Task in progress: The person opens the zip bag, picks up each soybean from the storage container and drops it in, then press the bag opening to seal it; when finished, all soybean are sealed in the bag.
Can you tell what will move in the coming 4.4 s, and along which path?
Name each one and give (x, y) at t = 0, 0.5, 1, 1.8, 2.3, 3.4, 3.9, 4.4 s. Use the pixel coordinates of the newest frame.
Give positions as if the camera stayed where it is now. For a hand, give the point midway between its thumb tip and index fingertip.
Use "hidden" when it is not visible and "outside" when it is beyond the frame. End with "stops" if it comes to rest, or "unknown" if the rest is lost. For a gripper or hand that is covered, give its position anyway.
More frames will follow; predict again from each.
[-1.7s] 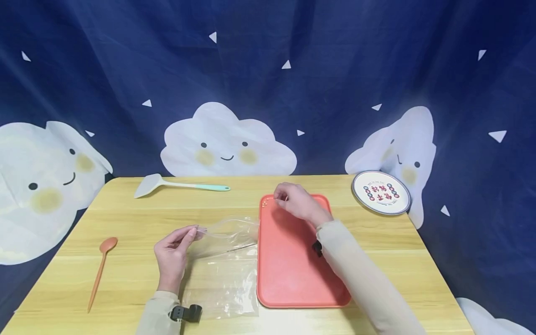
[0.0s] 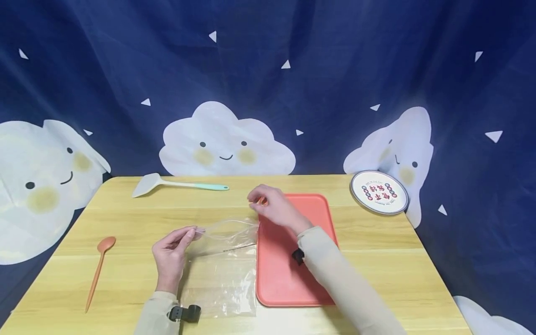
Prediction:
small pale soybean: hidden hidden hidden (270, 208) (258, 205) hidden hidden hidden
right hand: (246, 204) (262, 205) (263, 204) (268, 208) (257, 207) (222, 229) (259, 199) (260, 207)

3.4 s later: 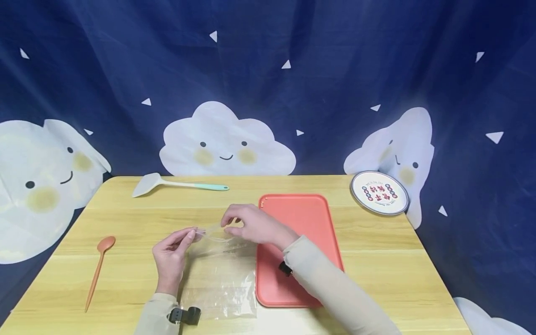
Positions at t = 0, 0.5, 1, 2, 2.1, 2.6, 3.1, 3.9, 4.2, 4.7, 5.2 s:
small pale soybean: hidden hidden hidden (266, 207) (266, 207) (265, 204) (246, 211) hidden hidden hidden hidden
right hand: (222, 229) (259, 199) (260, 208) (264, 209) (265, 208) (264, 205) (245, 214) (223, 224) (246, 201) (261, 206) (260, 205)

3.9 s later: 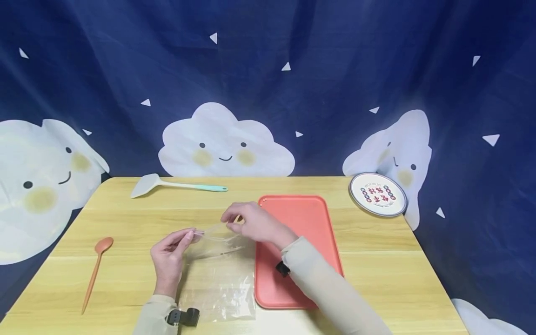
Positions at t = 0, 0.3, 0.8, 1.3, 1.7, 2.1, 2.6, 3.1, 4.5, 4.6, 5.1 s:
small pale soybean: hidden hidden hidden hidden hidden (267, 206) (254, 207) (227, 224) hidden hidden hidden
right hand: (222, 225) (246, 202) (260, 207) (259, 206) (261, 207) (266, 208) (253, 210) (226, 226) (264, 203) stops

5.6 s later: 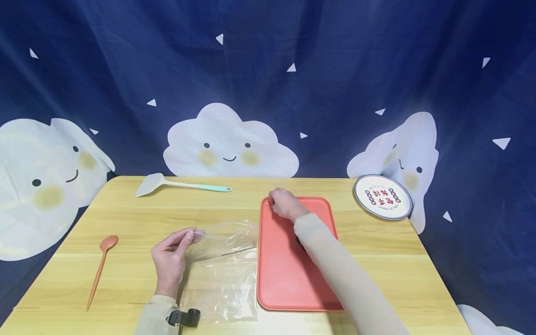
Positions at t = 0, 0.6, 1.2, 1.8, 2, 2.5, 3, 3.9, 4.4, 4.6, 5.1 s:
small pale soybean: hidden (274, 204) (244, 216) (226, 230) hidden hidden hidden hidden hidden hidden hidden
small pale soybean: hidden (268, 204) (268, 204) (268, 204) (268, 204) hidden hidden hidden (273, 204) (272, 201) (245, 214)
right hand: (271, 205) (272, 205) (244, 218) (226, 232) (225, 230) (264, 207) (266, 207) (269, 205) (271, 203) (269, 203) (242, 216)

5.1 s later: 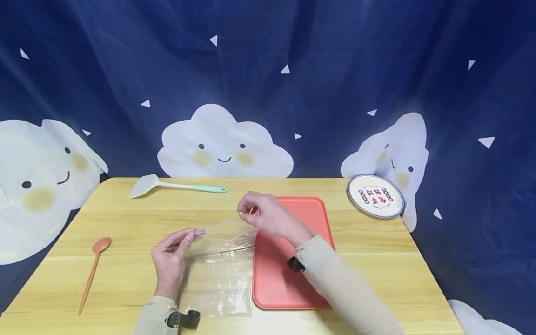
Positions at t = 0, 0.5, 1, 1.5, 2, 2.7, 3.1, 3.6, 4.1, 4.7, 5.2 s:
clear plastic zip bag: (219, 269) (219, 270) (217, 270) (213, 262) (217, 248) (229, 252) (233, 252) (231, 255) (230, 255) (226, 255) (220, 256)
small pale soybean: (240, 213) (227, 231) hidden hidden hidden hidden hidden hidden hidden hidden hidden
left hand: (190, 234) (189, 234) (186, 234) (175, 227) (166, 216) (207, 221) (212, 221) (218, 224) (217, 224) (202, 224) (194, 222)
right hand: (238, 215) (224, 233) (234, 221) (242, 222) (249, 215) (225, 217) (224, 225) (223, 228) (222, 229) (237, 224) (248, 223)

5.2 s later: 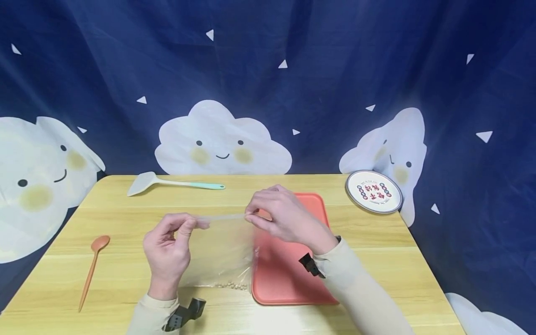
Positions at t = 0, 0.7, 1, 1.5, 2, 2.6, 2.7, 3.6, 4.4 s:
clear plastic zip bag: (219, 253) (216, 254) (216, 254) (218, 253) (218, 253) (210, 251) (208, 248) (212, 252) (214, 250)
left hand: (191, 220) (179, 218) (178, 218) (177, 217) (176, 218) (158, 211) (161, 208) (186, 203) (184, 204)
right hand: (246, 220) (259, 220) (264, 217) (270, 217) (270, 217) (253, 219) (250, 216) (246, 209) (247, 207)

